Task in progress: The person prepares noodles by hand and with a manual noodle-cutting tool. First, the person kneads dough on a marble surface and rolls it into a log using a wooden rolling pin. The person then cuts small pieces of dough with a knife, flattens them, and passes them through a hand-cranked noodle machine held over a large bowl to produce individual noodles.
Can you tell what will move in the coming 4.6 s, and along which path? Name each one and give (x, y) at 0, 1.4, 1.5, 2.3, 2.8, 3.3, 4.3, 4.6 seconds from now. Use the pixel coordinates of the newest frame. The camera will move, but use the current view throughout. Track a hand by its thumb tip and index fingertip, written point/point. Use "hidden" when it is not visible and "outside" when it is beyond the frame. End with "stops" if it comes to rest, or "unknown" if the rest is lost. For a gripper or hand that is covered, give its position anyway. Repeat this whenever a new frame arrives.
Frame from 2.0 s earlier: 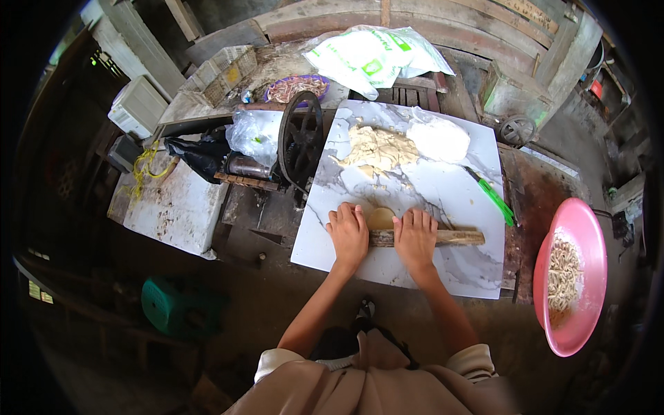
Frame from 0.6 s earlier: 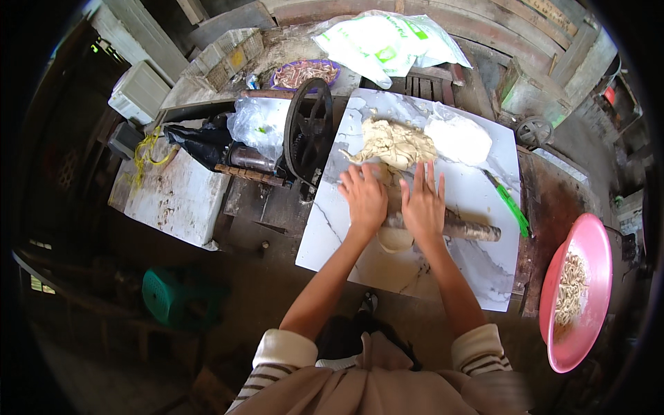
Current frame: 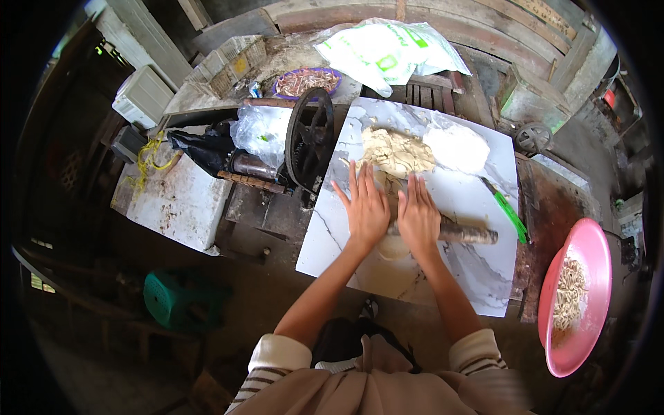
wooden rolling pin: (427, 230) (426, 256) (425, 257) (429, 251) (430, 241) (428, 226) (419, 250) (422, 233)
left hand: (382, 193)/(372, 168) (383, 248)/(369, 221) (382, 234)/(365, 209) (377, 224)/(353, 198) (384, 210)/(355, 186) (382, 192)/(358, 169) (369, 229)/(365, 219) (366, 192)/(360, 181)
right hand: (401, 196)/(412, 178) (397, 244)/(401, 239) (395, 237)/(401, 239) (394, 233)/(401, 217) (396, 220)/(401, 207) (393, 199)/(399, 188) (400, 232)/(410, 223) (400, 195)/(410, 188)

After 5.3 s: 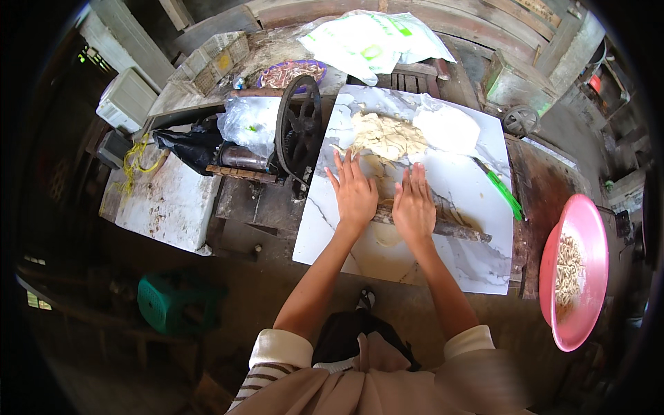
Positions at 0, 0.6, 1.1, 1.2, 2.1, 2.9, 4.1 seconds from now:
wooden rolling pin: (423, 223) (423, 225) (420, 246) (424, 232) (428, 220) (426, 230) (427, 246)
left hand: (366, 184)/(355, 159) (378, 180)/(365, 151) (376, 206)/(371, 177) (382, 186)/(375, 158) (386, 178)/(373, 148) (381, 207)/(377, 180) (384, 209)/(368, 178)
right hand: (399, 188)/(408, 173) (409, 191)/(417, 175) (401, 224)/(412, 205) (409, 203)/(421, 186) (416, 193)/(428, 177) (406, 216)/(415, 202) (412, 223)/(423, 212)

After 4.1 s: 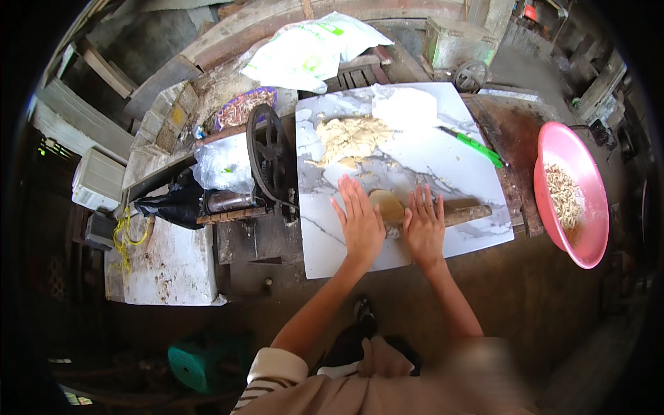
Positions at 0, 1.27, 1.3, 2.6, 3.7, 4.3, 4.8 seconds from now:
wooden rolling pin: (425, 222) (424, 212) (422, 204) (426, 214) (455, 163) (461, 158) (461, 158)
green-handled knife: (474, 145) (474, 145) (474, 145) (474, 145) (474, 142) (464, 132) (439, 182)
left hand: (373, 202)/(348, 179) (376, 194)/(357, 167) (374, 183)/(356, 157) (391, 222)/(377, 196) (449, 157)/(446, 146) (434, 139)/(404, 112) (383, 231)/(369, 205)
right hand: (404, 206)/(411, 192) (401, 191)/(409, 172) (398, 183)/(407, 164) (401, 218)/(406, 193) (458, 153)/(461, 142) (447, 142)/(447, 134) (405, 194)/(404, 188)

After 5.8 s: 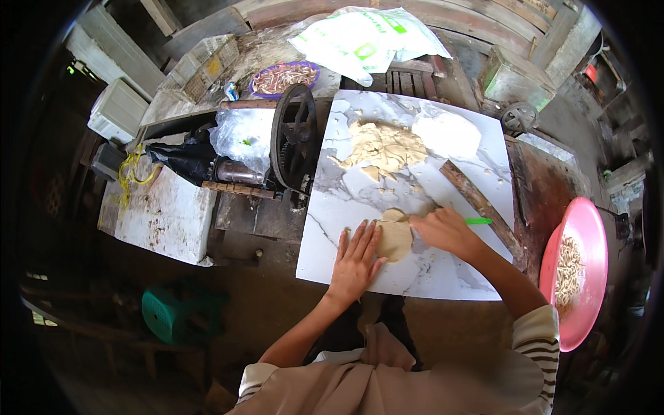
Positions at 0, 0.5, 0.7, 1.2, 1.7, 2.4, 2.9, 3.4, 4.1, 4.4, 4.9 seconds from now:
green-handled knife: (446, 221) (478, 234) (471, 224) (458, 219) (458, 219) (435, 241) (418, 252) (411, 260) (458, 272) (454, 246) (448, 242)
small dough trimming: (393, 215) (382, 207) (389, 206) (390, 155) (393, 159) hidden hidden hidden hidden hidden hidden
thin dough trimming: hidden hidden hidden hidden hidden hidden hidden hidden (419, 243) (416, 240) (365, 151)
left hand: (384, 259)/(378, 227) (387, 220)/(382, 205) (391, 214)/(387, 205) (386, 158)/(383, 147) (386, 193)/(387, 163) (396, 231)/(402, 203) (400, 232)/(404, 203) (401, 235)/(410, 211) (417, 236)/(419, 233) (418, 234)/(416, 229) (380, 156)/(363, 144)
right hand: (423, 227)/(419, 224) (442, 226)/(450, 220) (433, 216)/(443, 208) (398, 189)/(400, 160) (417, 196)/(416, 170) (431, 249)/(433, 219) (411, 259)/(421, 227) (406, 273)/(420, 241) (449, 269)/(463, 242) (447, 237)/(455, 216) (396, 182)/(392, 157)

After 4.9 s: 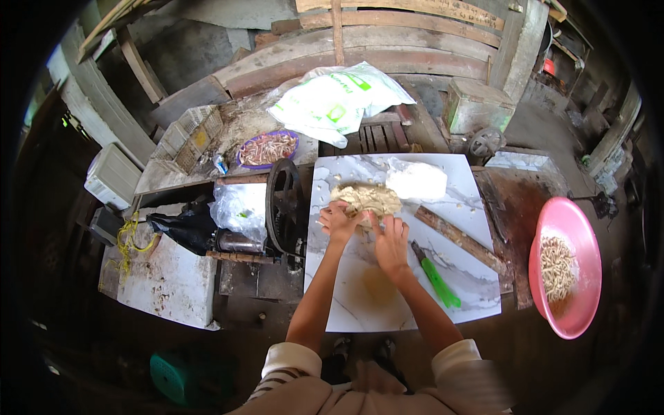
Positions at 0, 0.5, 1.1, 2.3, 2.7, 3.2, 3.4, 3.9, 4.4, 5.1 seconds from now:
green-handled knife: (436, 276) (440, 276) (393, 287) (384, 317) (418, 321) (435, 269) (436, 269) (436, 269) (429, 261) (421, 288)
thin dough trimming: hidden hidden hidden (371, 280) (371, 278) (375, 264) (373, 215) hidden hidden hidden
left hand: (365, 213)/(348, 204) (359, 242)/(343, 229) (367, 291)/(361, 264) (371, 292)/(364, 264) (370, 285)/(367, 256) (372, 257)/(363, 235) (375, 216)/(366, 197) (371, 211)/(346, 199) (395, 293)/(392, 271) (397, 333)/(388, 302)
right hand: (382, 234)/(375, 212) (426, 258)/(431, 236) (395, 301)/(392, 271) (382, 335)/(385, 305) (417, 330)/(419, 306) (428, 258)/(432, 234) (393, 248)/(392, 223) (388, 237)/(379, 213) (426, 269)/(431, 252) (405, 290)/(413, 282)

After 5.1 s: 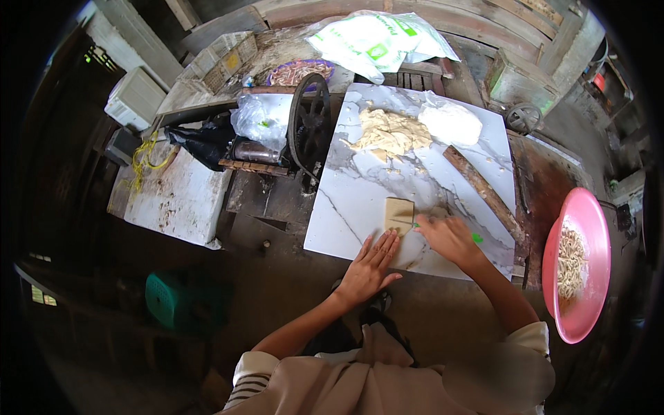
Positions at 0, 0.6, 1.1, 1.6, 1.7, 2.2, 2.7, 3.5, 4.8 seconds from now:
green-handled knife: (436, 228) (435, 226) (441, 226) (463, 217) (463, 228) (456, 222) stops
flattened dough piece: (398, 217) (398, 217) (398, 217) (398, 217) (398, 217) (398, 217) (398, 217) (392, 210) (532, 300)
small dough trimming: hidden (397, 230) (397, 230) (392, 231) (397, 229) (399, 157) (401, 147) hidden hidden
right hand: (417, 230)/(427, 223) (414, 231)/(421, 225) (426, 233)/(432, 227) (454, 214)/(463, 210) (449, 209)/(458, 202) (401, 164)/(408, 163) (408, 155)/(418, 142) (402, 210)/(405, 194) (545, 283)/(543, 281)

